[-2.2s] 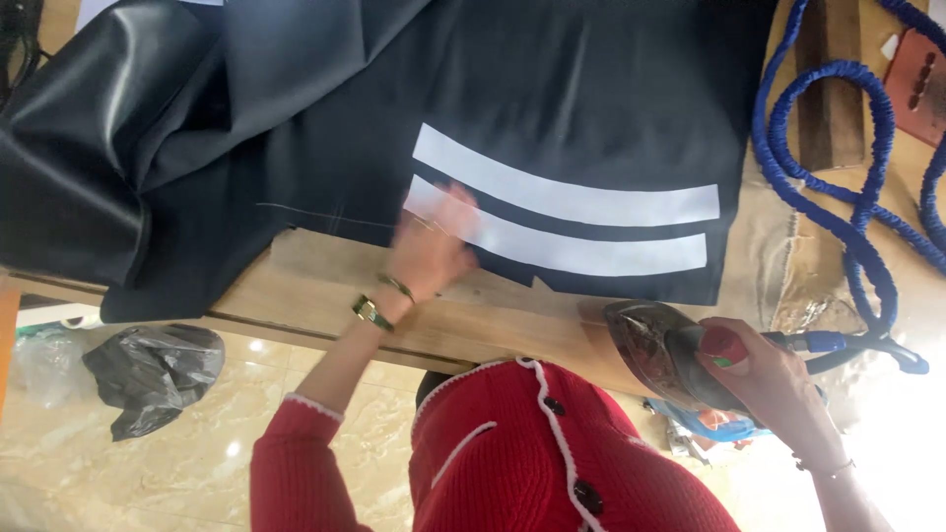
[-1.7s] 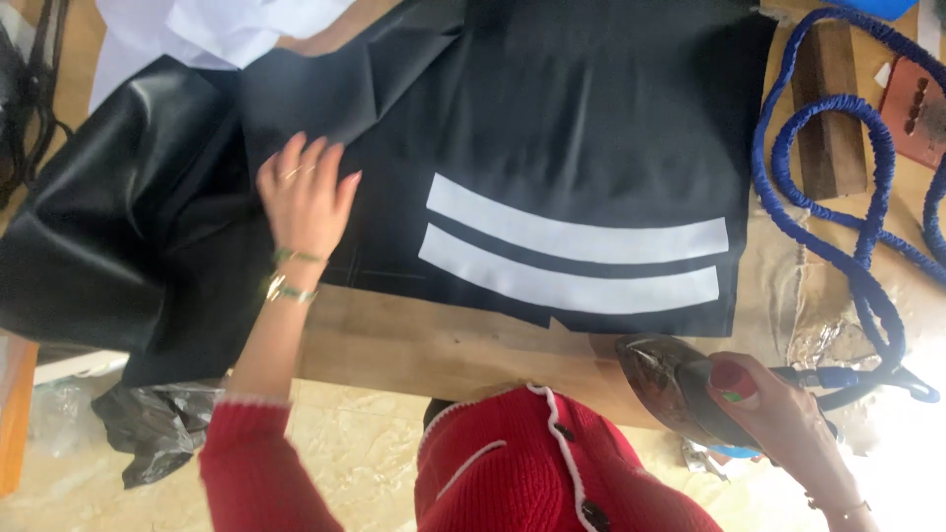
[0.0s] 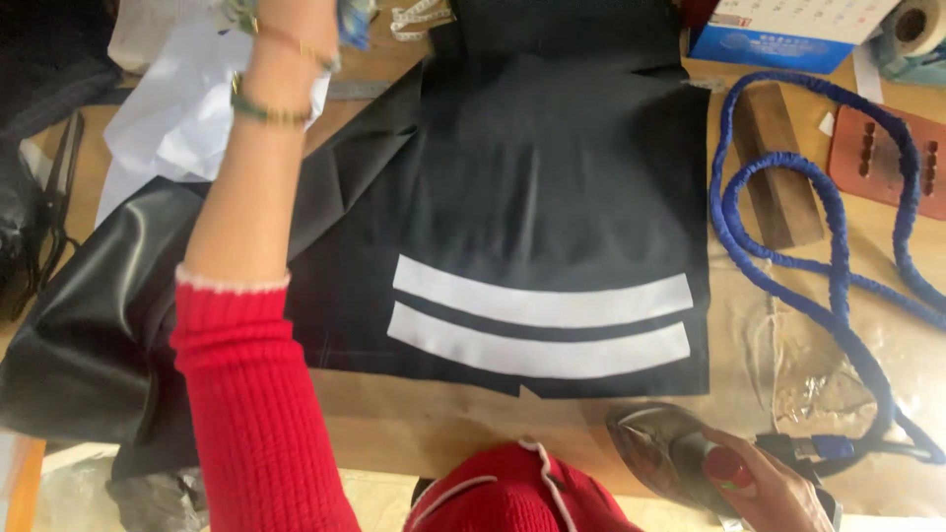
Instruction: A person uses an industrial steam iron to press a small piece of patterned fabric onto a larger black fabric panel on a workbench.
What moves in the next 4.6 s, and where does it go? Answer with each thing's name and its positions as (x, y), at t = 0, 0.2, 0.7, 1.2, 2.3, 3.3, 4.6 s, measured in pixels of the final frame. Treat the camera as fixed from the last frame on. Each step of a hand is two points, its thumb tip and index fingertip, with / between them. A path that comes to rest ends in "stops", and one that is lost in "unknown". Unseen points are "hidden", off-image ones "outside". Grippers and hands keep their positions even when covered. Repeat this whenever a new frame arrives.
steam iron with red handle: (698, 465) (712, 481) (715, 480) (728, 490) (733, 497) (753, 504) (776, 453)
blue floral patterned cloth: hidden (449, 191) (505, 314) (492, 289) (535, 325) (498, 345) (644, 307)
right hand: (712, 484)/(710, 436) (744, 510)/(724, 450) (755, 501)/(720, 446) (765, 506)/(729, 454) (761, 512)/(725, 459) (787, 519)/(744, 471) (796, 454)/(764, 411)

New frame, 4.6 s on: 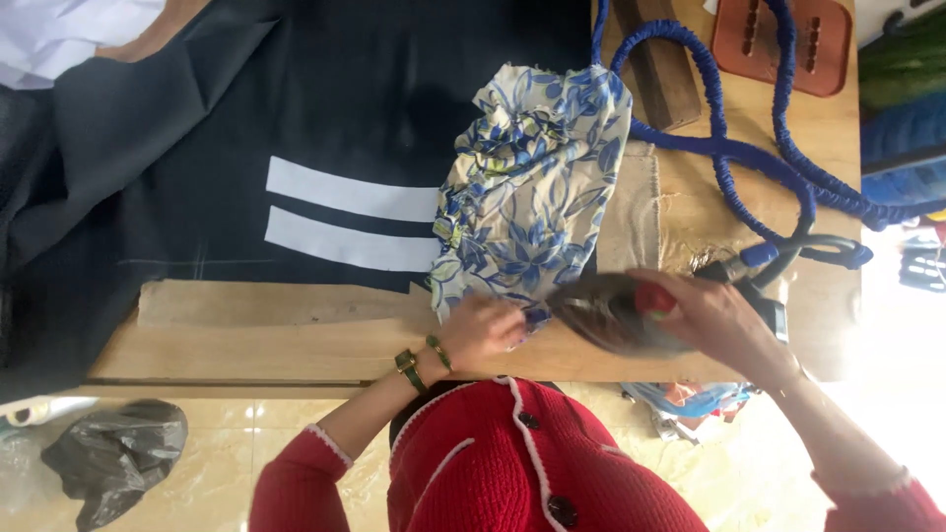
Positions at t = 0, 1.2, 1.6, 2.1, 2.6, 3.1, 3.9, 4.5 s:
steam iron with red handle: (645, 313) (532, 187) (519, 202) (503, 196) (494, 196) (494, 203) (529, 213) (537, 213)
blue floral patterned cloth: (532, 195) (509, 216) (510, 217) (503, 221) (503, 221) (503, 221) (507, 212) (498, 214)
left hand: (522, 327)/(512, 320) (398, 193)/(393, 196) (425, 223)/(401, 202) (389, 213)/(383, 209) (412, 236)/(405, 241) (379, 236)/(381, 246) (446, 203)/(441, 197) (394, 175)/(397, 177)
right hand: (663, 313)/(633, 274) (516, 187)/(499, 163) (506, 205)/(490, 188) (485, 193)/(471, 175) (475, 194)/(458, 174) (463, 192)/(457, 167) (512, 215)/(510, 198) (522, 214)/(514, 193)

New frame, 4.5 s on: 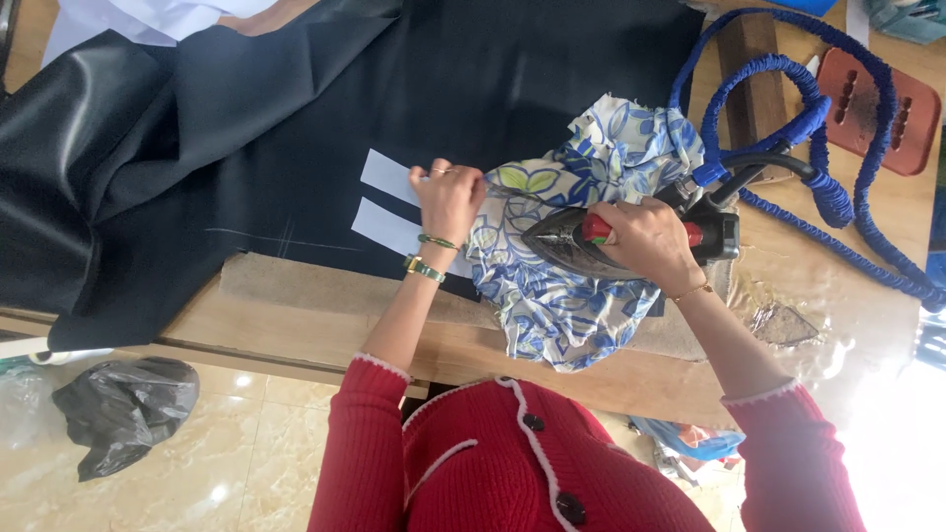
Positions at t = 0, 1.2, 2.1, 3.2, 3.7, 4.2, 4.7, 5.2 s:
steam iron with red handle: (616, 241) (533, 219) (543, 220) (558, 222) stops
left hand: (478, 180)/(481, 183) (427, 232)/(427, 230) (357, 241)/(333, 223) (468, 284)/(444, 244) (427, 247)/(382, 218) (343, 215)/(299, 192) (467, 220)/(439, 181) (314, 162)/(278, 134)
right hand: (599, 239)/(597, 218) (517, 204)/(514, 176) (525, 209)/(524, 191) (534, 209)/(538, 179) stops

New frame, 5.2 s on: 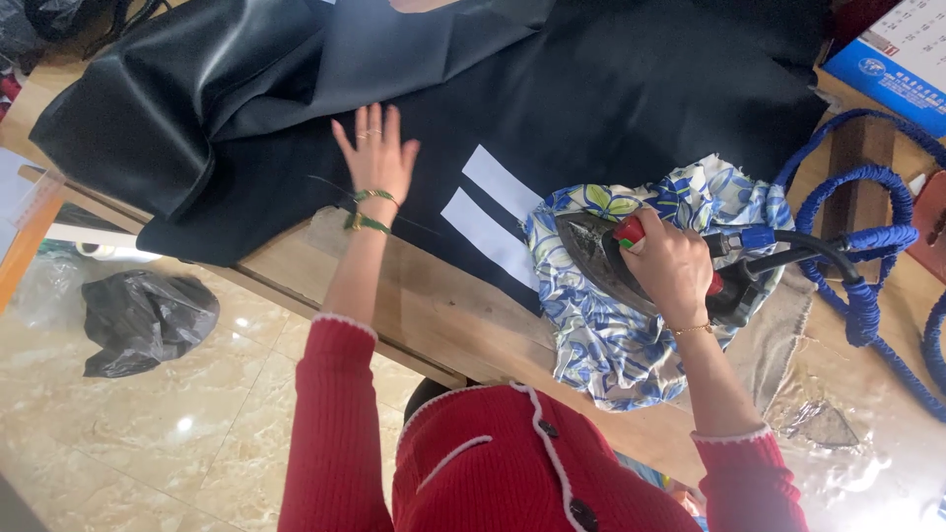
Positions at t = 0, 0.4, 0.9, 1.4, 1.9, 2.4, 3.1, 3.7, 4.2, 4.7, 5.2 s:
steam iron with red handle: (646, 263) (645, 262) (638, 263) (628, 259) (627, 257) (628, 259) (631, 259) (636, 260) (637, 262) (642, 271) (642, 271)
left hand: (421, 145)/(399, 110) (462, 147)/(448, 110) (439, 132)/(433, 112) (545, 304)/(540, 284) (582, 333)/(579, 330) (585, 345)/(576, 356) (592, 355)/(576, 352) (592, 350)/(575, 358) (589, 375)/(574, 384) (589, 366)/(590, 351) (588, 355)/(587, 352)
right hand: (625, 252)/(638, 221) (625, 253)/(637, 222) (617, 247)/(632, 224) (608, 245)/(619, 222) (605, 241)/(617, 219) (609, 241)/(624, 214) (610, 243)/(624, 215) (616, 239)/(629, 213) (614, 240)/(627, 211) (577, 306)/(571, 287) (569, 348)/(560, 336)

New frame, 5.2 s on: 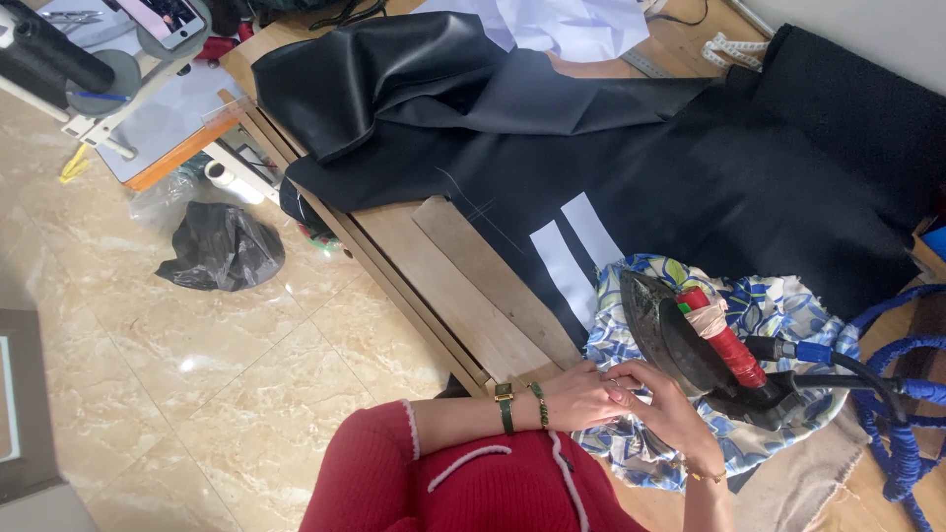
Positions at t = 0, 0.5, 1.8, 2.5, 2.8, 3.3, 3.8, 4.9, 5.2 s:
steam iron with red handle: (701, 346) (701, 346) (692, 357) (712, 442) (706, 434) (642, 349) (605, 298) (612, 279) (612, 279)
blue floral patterned cloth: (704, 365) (704, 365) (704, 365) (714, 364) (677, 338) (619, 317) (625, 314) (652, 320) (646, 329)
left hand: (617, 415)/(617, 412) (613, 409)/(614, 408) (592, 273)/(595, 266) (650, 282)/(649, 282) (583, 240)/(581, 237) (533, 235)/(522, 216) (523, 213)/(518, 211) (609, 401)/(621, 397) (623, 459)/(635, 451)
right hand: (608, 393)/(600, 382) (602, 383)/(597, 372) (682, 344)/(694, 318) (712, 436)/(715, 407) (704, 429)/(711, 399) (634, 339)/(639, 310) (601, 274)/(600, 259) (719, 429)/(739, 435) (748, 491)/(749, 497)

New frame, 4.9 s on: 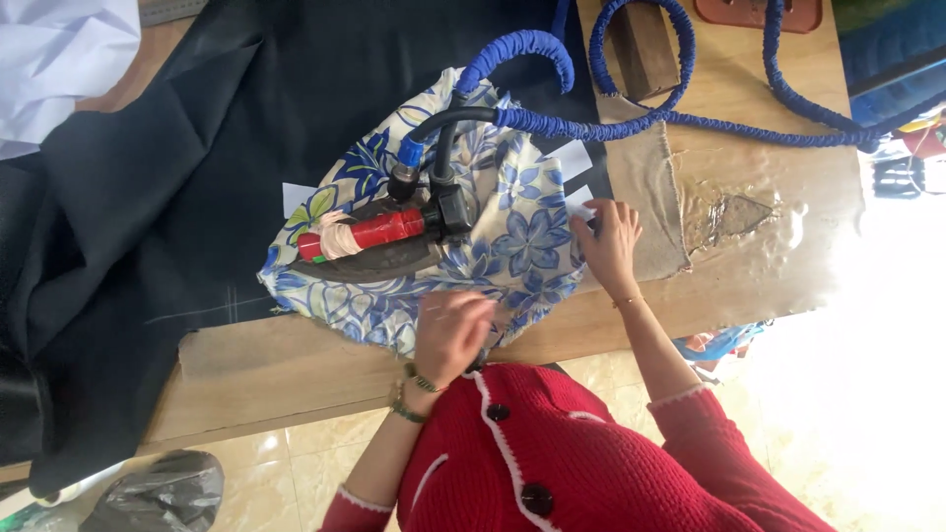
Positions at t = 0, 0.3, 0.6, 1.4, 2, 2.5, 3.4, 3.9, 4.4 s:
steam iron with red handle: (374, 242) (374, 242) (374, 242) (374, 242) (374, 242) (397, 239) (511, 199) (518, 209) (552, 196)
blue floral patterned cloth: (440, 225) (452, 224) (447, 230) (447, 230) (447, 230) (447, 230) (447, 230) (450, 236) (480, 261)
left hand: (484, 313)/(486, 303) (542, 321)/(543, 307) (532, 329)/(536, 306) (524, 344)/(517, 340) (512, 350)/(512, 335) (493, 346)/(492, 331) (358, 195)/(337, 178) (387, 166)/(384, 165) (505, 303)/(507, 309)
right hand: (573, 219)/(586, 208) (628, 233)/(633, 236) (631, 250)/(649, 233) (607, 216)/(611, 206) (485, 210)/(484, 184) (383, 234)/(360, 221) (490, 200)/(494, 183) (491, 221)/(499, 205) (511, 207)/(527, 193)

